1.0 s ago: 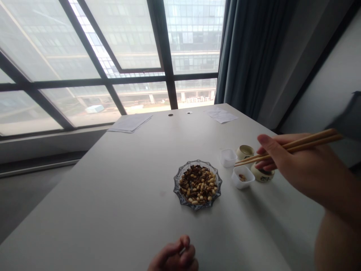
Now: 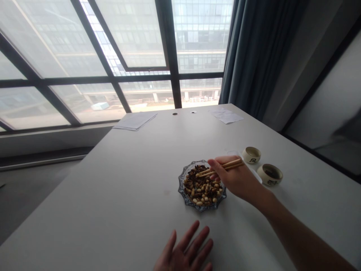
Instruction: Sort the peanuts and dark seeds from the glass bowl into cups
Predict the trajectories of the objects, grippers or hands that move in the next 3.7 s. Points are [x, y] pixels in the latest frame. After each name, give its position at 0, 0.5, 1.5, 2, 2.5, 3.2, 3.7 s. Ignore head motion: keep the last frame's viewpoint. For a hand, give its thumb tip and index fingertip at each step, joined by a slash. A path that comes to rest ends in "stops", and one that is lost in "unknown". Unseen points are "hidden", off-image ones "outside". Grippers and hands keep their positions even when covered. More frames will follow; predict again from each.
pair of wooden chopsticks: [220, 168] [300, 157] [227, 167] [260, 154] [288, 139] [239, 164] [266, 155]
left hand: [181, 231]/[198, 223] [188, 236]/[204, 226] [190, 242]/[201, 227] [188, 242]/[201, 227] [190, 240]/[203, 226] [183, 253]/[201, 238] [181, 247]/[199, 233]
right hand: [208, 162]/[211, 175] [279, 144]/[277, 157] [212, 164]/[228, 177] [241, 148]/[245, 161] [271, 129]/[271, 139] [221, 160]/[229, 174] [248, 146]/[249, 158]

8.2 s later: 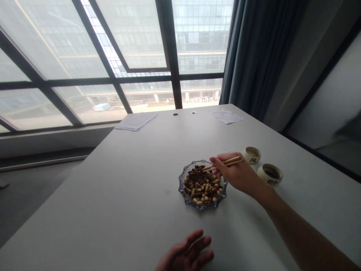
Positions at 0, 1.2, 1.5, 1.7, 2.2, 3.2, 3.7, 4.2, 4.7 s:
pair of wooden chopsticks: [222, 165] [243, 155] [238, 157] [236, 157] [232, 160] [224, 165] [238, 159] [247, 152] [221, 165]
right hand: [209, 160]/[215, 172] [230, 146]/[234, 156] unknown

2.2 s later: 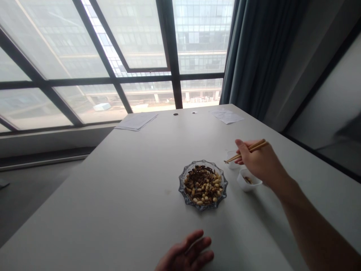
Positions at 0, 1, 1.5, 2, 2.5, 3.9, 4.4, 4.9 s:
pair of wooden chopsticks: [237, 157] [229, 162] [244, 156] [253, 149] [226, 162] [258, 147] [239, 157] [230, 163]

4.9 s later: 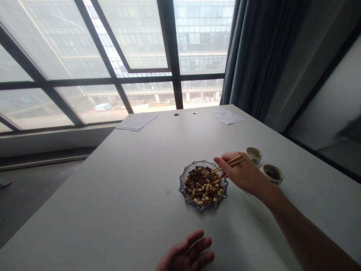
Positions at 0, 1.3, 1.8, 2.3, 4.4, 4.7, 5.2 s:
pair of wooden chopsticks: [226, 166] [249, 152] [227, 164] [232, 162] [223, 166] [250, 152] [245, 154]
right hand: [214, 158]/[226, 172] [235, 144]/[235, 152] [214, 158]/[222, 172] [219, 154]/[221, 165] [213, 158]/[219, 173] [236, 143]/[237, 153] [231, 145]/[232, 155]

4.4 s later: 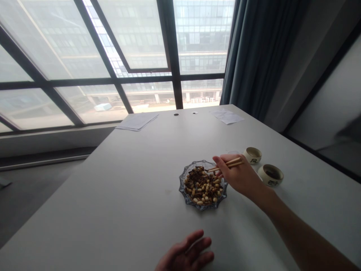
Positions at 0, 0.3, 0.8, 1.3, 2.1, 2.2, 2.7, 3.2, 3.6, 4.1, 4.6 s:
pair of wooden chopsticks: [224, 166] [250, 152] [245, 154] [223, 165] [257, 149] [256, 150] [232, 161] [221, 166] [226, 164] [254, 151] [240, 161]
left hand: [186, 245]/[201, 234] [183, 240]/[197, 230] [182, 242]/[197, 233] [186, 245]/[202, 234] [178, 244]/[194, 234] [178, 245]/[194, 234] [185, 242]/[200, 231] [188, 243]/[203, 232] [186, 243]/[201, 234] [179, 244]/[193, 234] unknown
right hand: [213, 158]/[219, 173] [236, 143]/[237, 153] [232, 145]/[232, 155] [213, 157]/[215, 169] [243, 137]/[244, 149] [242, 139]/[243, 148] [220, 153]/[221, 164] [211, 160]/[213, 172] [216, 154]/[215, 165] [241, 141]/[241, 151] [225, 152]/[226, 164]

